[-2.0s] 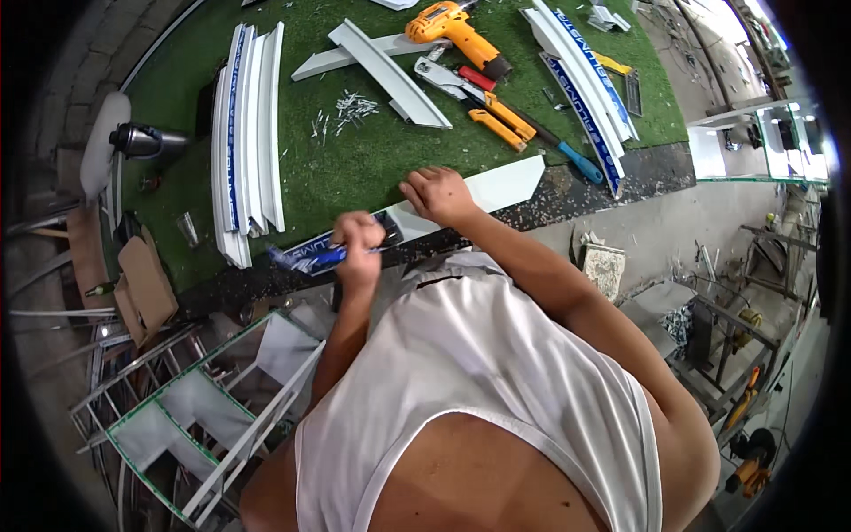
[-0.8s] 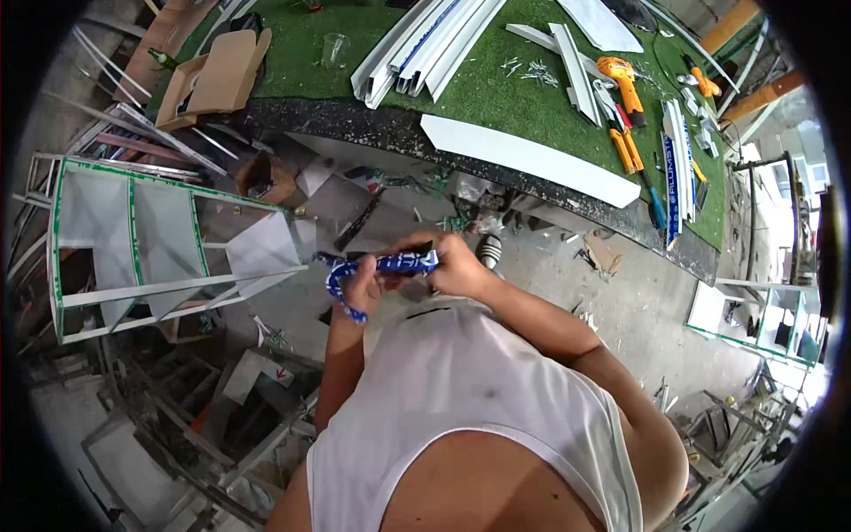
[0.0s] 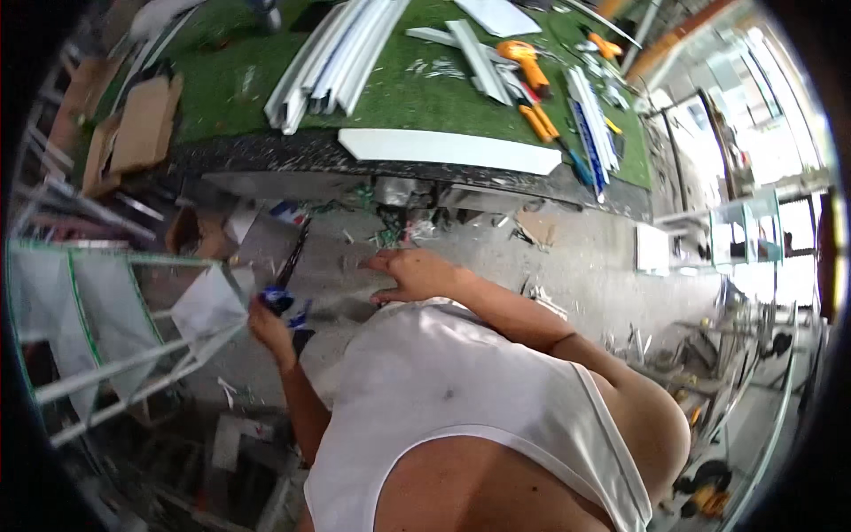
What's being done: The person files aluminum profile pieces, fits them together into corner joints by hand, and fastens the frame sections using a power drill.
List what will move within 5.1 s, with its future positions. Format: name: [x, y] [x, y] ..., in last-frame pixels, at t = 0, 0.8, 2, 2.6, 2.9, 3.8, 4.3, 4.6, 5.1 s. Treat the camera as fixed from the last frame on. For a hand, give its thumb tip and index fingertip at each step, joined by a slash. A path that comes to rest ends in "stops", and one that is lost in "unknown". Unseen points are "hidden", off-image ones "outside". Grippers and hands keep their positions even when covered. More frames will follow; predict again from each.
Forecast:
long white mitered aluminum profile: [452, 146] [472, 153] [491, 176] [493, 181] [495, 179] [492, 178] [529, 190] [533, 191] [538, 191]
metal file with blue handle: [569, 149] hidden [545, 234] [534, 239] [522, 239] [518, 225] [543, 251] [541, 223] [552, 235]
left hand: [260, 300]/[262, 294] [503, 183]/[516, 152] [512, 212]/[539, 195] [508, 214]/[534, 196] [507, 211]/[536, 196] [507, 213]/[534, 192] [521, 193]/[538, 183] [520, 192]/[528, 186] [523, 190]/[530, 183]
right hand: [377, 293]/[367, 260] [564, 160]/[568, 154] [537, 226]/[544, 232] [536, 225]/[541, 233] [521, 224]/[524, 234] [516, 230]/[518, 239] [541, 245]/[548, 251] [545, 219]/[551, 223] [555, 222]/[556, 228]

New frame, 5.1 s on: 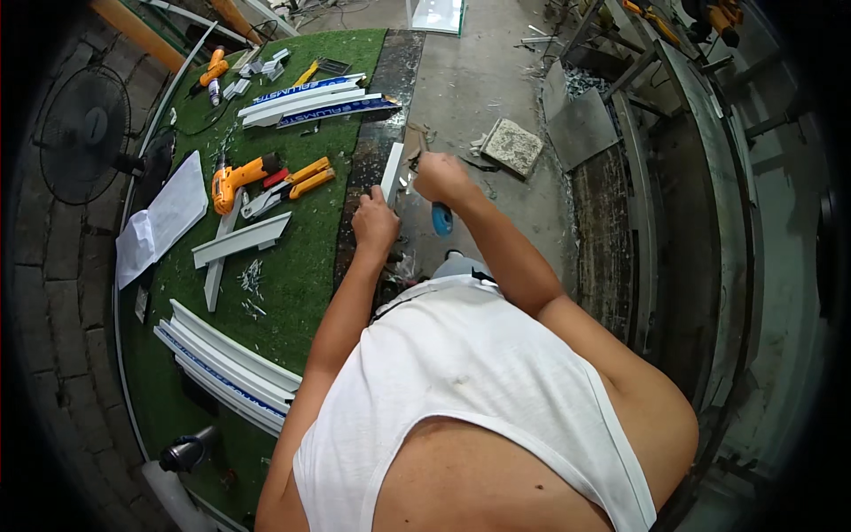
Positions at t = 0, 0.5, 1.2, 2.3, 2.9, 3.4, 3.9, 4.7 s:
long white mitered aluminum profile: [383, 197] [260, 151] [369, 238] [366, 236] [369, 233] [359, 234] [359, 231] [205, 277]
metal file with blue handle: [433, 184] [484, 189] [485, 172] [464, 179] [473, 184] [457, 188] [450, 172] [384, 149]
left hand: [381, 210]/[372, 201] [191, 235]/[194, 225] [383, 251]/[359, 229] [389, 239]/[381, 208] [389, 235]/[382, 204] [371, 232]/[369, 213] [370, 229]/[368, 214] [244, 311]/[227, 289]
right hand: [422, 185]/[427, 181] [479, 188]/[475, 172] [486, 189]/[480, 168] [455, 180]/[460, 177] [460, 181]/[466, 180] [449, 190]/[454, 188] [442, 173]/[447, 173] [423, 163]/[409, 141]

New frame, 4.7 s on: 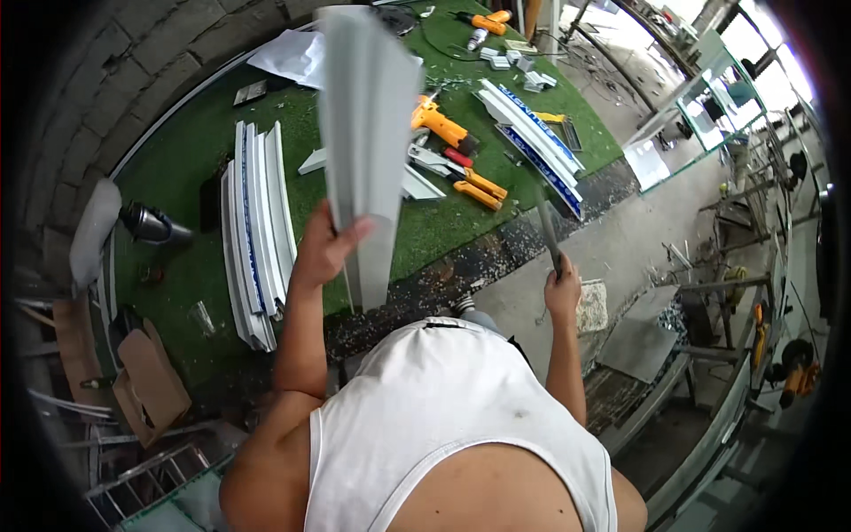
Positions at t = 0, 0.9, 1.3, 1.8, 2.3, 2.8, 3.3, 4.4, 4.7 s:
long white mitered aluminum profile: [364, 166] [360, 320] [407, 279] [348, 165] [587, 91] [444, 145] [376, 162] [458, 260] [455, 261]
metal file with blue handle: [551, 239] [525, 175] stops
short white mitered aluminum profile: [419, 185] [419, 185] [419, 185] [419, 185] [383, 164] [302, 92] [308, 5] [543, 205] [539, 215]
left hand: [363, 229]/[367, 195] [246, 394]/[254, 382] [327, 399]/[288, 360] [347, 274]/[328, 258] [379, 151]/[342, 154] [258, 157]/[266, 135] [296, 47]/[302, 44] [481, 219]/[474, 199] [482, 218]/[471, 196]
right hand: [553, 273]/[564, 250] [459, 272]/[424, 242] [451, 242]/[416, 222] [500, 211]/[464, 181] [572, 202]/[554, 156] [506, 201]/[501, 193] [419, 227]/[423, 226] [549, 217]/[533, 193] [548, 228]/[531, 203]

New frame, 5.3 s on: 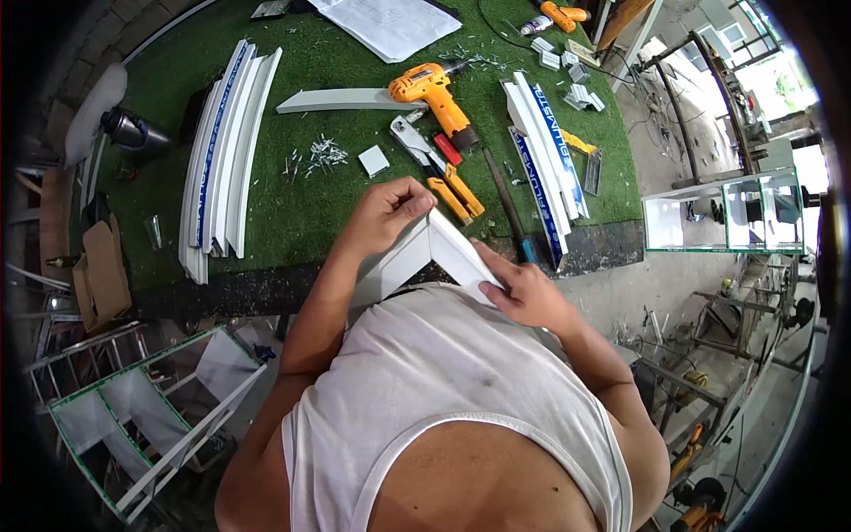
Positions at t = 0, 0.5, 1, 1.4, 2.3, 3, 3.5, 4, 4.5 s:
long white mitered aluminum profile: [383, 275] [385, 275] [369, 278] [368, 287] [356, 289] [371, 290] [377, 281] [360, 276] [286, 83]
short white mitered aluminum profile: [476, 273] [484, 280] [487, 274] [482, 270] [480, 276] [483, 283] [476, 279] [473, 280] [505, 294]
left hand: [428, 203]/[427, 204] [435, 198]/[433, 204] [425, 214]/[418, 212] [437, 235]/[412, 228] [442, 250]/[408, 236] [432, 246]/[416, 233] [429, 216]/[421, 218] [436, 193]/[410, 186] [479, 286]/[474, 249]
right hand: [493, 283]/[485, 235] [472, 275]/[454, 217] [460, 259]/[443, 204] [467, 260]/[449, 205] [457, 270]/[446, 217] [455, 275]/[448, 249] [452, 262]/[443, 242] [450, 249]/[433, 223] [502, 256]/[493, 191]

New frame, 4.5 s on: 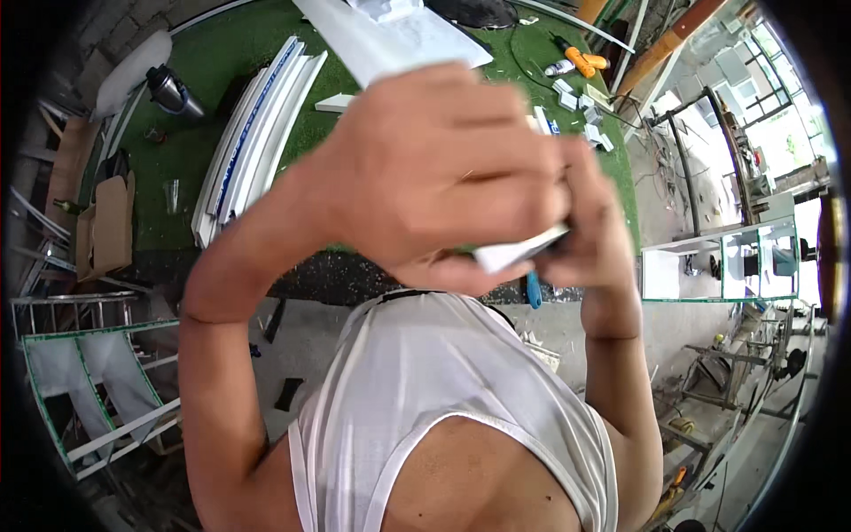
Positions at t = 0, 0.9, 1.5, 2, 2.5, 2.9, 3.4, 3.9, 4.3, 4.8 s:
long white mitered aluminum profile: [379, 47] [331, 194] [330, 198] [329, 194] [334, 191] stops
short white mitered aluminum profile: [525, 247] [421, 275] [418, 275] [414, 274] [416, 276] [387, 281] [405, 276] stops
orange cordless drill with black battery: [459, 114] [459, 114] [459, 114] [448, 107] [473, 95] [453, 288] [412, 315] [391, 318] [388, 323] [396, 312]
left hand: [503, 237]/[504, 199] [354, 302]/[338, 269] [358, 296]/[342, 262] [362, 299]/[347, 265] [363, 300]/[349, 268] [364, 298]/[351, 268] [366, 299]/[354, 269] stops
right hand: [520, 230]/[519, 163] [375, 299]/[363, 279] [379, 294]/[364, 276] [441, 147]/[454, 117] [474, 120]/[488, 89] [447, 293]/[439, 261] [417, 335]/[401, 309] [396, 328]/[382, 301] [393, 327]/[376, 297] [399, 322]/[385, 294]

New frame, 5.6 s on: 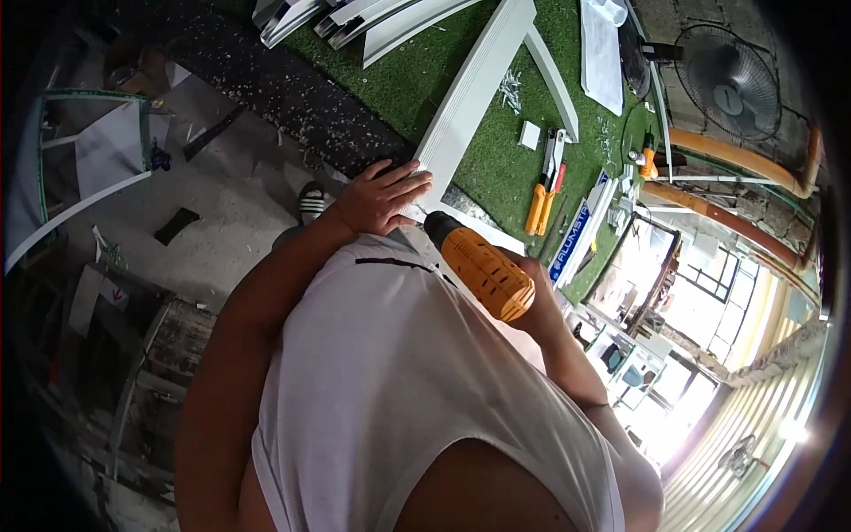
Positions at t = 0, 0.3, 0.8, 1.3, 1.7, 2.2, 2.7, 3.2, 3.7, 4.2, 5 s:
long white mitered aluminum profile: [471, 93] [470, 96] [475, 100] [537, 101] [680, 206] [661, 217] [646, 224] [647, 263] [604, 234] [513, 199] [365, 178]
short white mitered aluminum profile: [476, 227] [478, 227] [474, 232] [528, 233] [674, 310] [676, 297] [656, 308] [650, 332] [622, 319] [561, 284] [472, 217]
orange cordless drill with black battery: [485, 270] [487, 264] [517, 176] [555, 210] [555, 210] [555, 210] [555, 210] [555, 210] [555, 210] [555, 210] [504, 162]
left hand: [412, 221]/[427, 185] [411, 218]/[427, 183] [412, 215]/[427, 181] [505, 204]/[518, 195] [726, 259]/[728, 247] [692, 243]/[704, 218] [671, 257]/[683, 230] [670, 294]/[681, 257] [649, 261]/[653, 218] [575, 222]/[580, 187] [447, 152]/[435, 138]
right hand: [486, 287]/[483, 256] [489, 284]/[488, 256] [514, 199]/[539, 165] [494, 217]/[516, 183] [681, 263]/[687, 244] [692, 270]/[684, 259] [670, 281]/[671, 264] [665, 306]/[668, 287] [644, 282]/[642, 267] [567, 237]/[566, 226] [506, 183]/[530, 154]

